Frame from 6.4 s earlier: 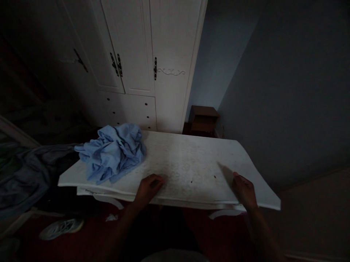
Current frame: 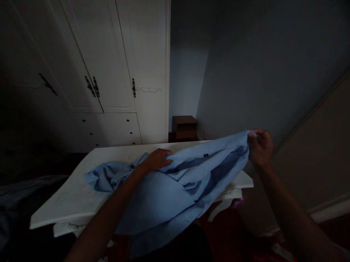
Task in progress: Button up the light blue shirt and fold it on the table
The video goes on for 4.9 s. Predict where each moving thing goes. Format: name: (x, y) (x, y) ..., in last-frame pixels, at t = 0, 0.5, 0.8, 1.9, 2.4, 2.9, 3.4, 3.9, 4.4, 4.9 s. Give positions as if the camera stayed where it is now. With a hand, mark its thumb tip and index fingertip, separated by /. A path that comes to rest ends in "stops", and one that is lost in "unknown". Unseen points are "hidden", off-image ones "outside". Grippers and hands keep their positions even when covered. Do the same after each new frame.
light blue shirt: (172, 186) (189, 167) (187, 152) (166, 180) (170, 171) (175, 175) (177, 176) (173, 177) (175, 177) (178, 172)
left hand: (171, 162)/(170, 162) (168, 126)/(162, 130) (145, 99)/(135, 103) (125, 172)/(126, 170) (73, 132)/(75, 140) (149, 150)/(150, 155) (180, 184)/(183, 179) (137, 168)/(134, 163) (100, 142)/(96, 130) (153, 180)/(150, 169)
right hand: (247, 132)/(250, 134) (236, 111)/(240, 111) (228, 96)/(232, 95) (197, 161)/(196, 163) unknown

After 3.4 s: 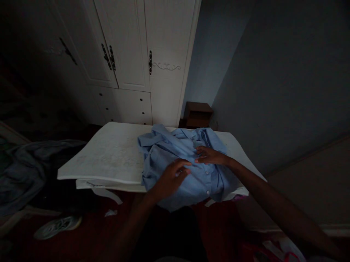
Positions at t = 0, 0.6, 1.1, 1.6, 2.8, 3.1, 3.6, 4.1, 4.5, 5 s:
light blue shirt: (186, 162) (182, 162) (184, 162) (189, 159) (181, 169) (181, 169) (181, 170) (177, 168) (174, 167) (171, 169)
left hand: (189, 171)/(192, 167) (147, 147)/(144, 142) (114, 115)/(111, 102) (162, 161)/(160, 150) unknown
right hand: (195, 161)/(194, 150) (200, 135)/(200, 139) (195, 145)/(195, 143) (230, 154)/(228, 145) (193, 195)/(190, 191) (215, 176)/(212, 173) (211, 151)/(212, 149) (214, 141)/(216, 140) (215, 144)/(211, 137) (193, 156)/(190, 152)

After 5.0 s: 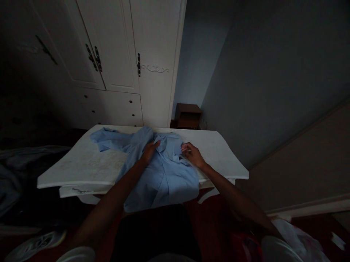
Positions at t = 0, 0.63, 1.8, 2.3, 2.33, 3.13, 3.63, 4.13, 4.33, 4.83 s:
right hand: (183, 154)/(180, 150) (173, 151)/(174, 149) (164, 149)/(161, 142) (166, 165)/(161, 156) (165, 164)/(162, 159) (182, 145)/(183, 143) (192, 145)/(191, 142) (207, 150)/(207, 144) (194, 158)/(193, 151) (199, 165)/(200, 153)

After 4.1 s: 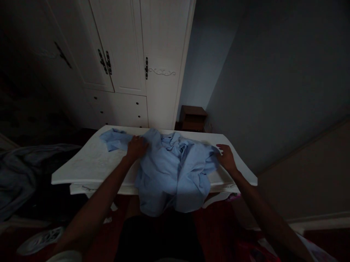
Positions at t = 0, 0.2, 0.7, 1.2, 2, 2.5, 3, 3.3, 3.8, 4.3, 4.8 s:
light blue shirt: (173, 167) (172, 167) (166, 167) (167, 171) (166, 165) (167, 167) (167, 167) (166, 167) stops
left hand: (150, 143)/(144, 139) (150, 150)/(143, 144) unknown
right hand: (214, 153)/(214, 147) (200, 161)/(199, 153) (205, 168)/(206, 155) (203, 167)/(200, 168) unknown

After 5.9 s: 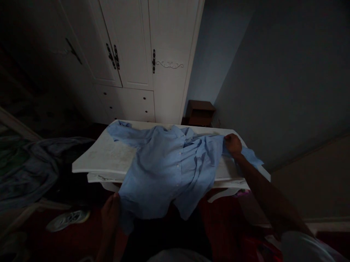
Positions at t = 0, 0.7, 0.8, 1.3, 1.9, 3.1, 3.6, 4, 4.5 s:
light blue shirt: (172, 166) (178, 167) (178, 167) (178, 161) (179, 160) (179, 157) (178, 158) stops
left hand: (120, 193)/(122, 200) (175, 134)/(178, 132) (180, 135)/(182, 132) (173, 124)/(173, 124) (177, 129)/(176, 127) (175, 131)/(179, 129) (175, 129)/(176, 129) (171, 123)/(173, 123) (169, 117)/(171, 118)
right hand: (227, 139)/(224, 138) (193, 136)/(183, 131) (190, 138)/(182, 133) (190, 124)/(187, 121) (182, 130)/(178, 130) (182, 130)/(179, 131) (182, 131)/(178, 131) (183, 122)/(181, 122) (180, 124)/(177, 118)

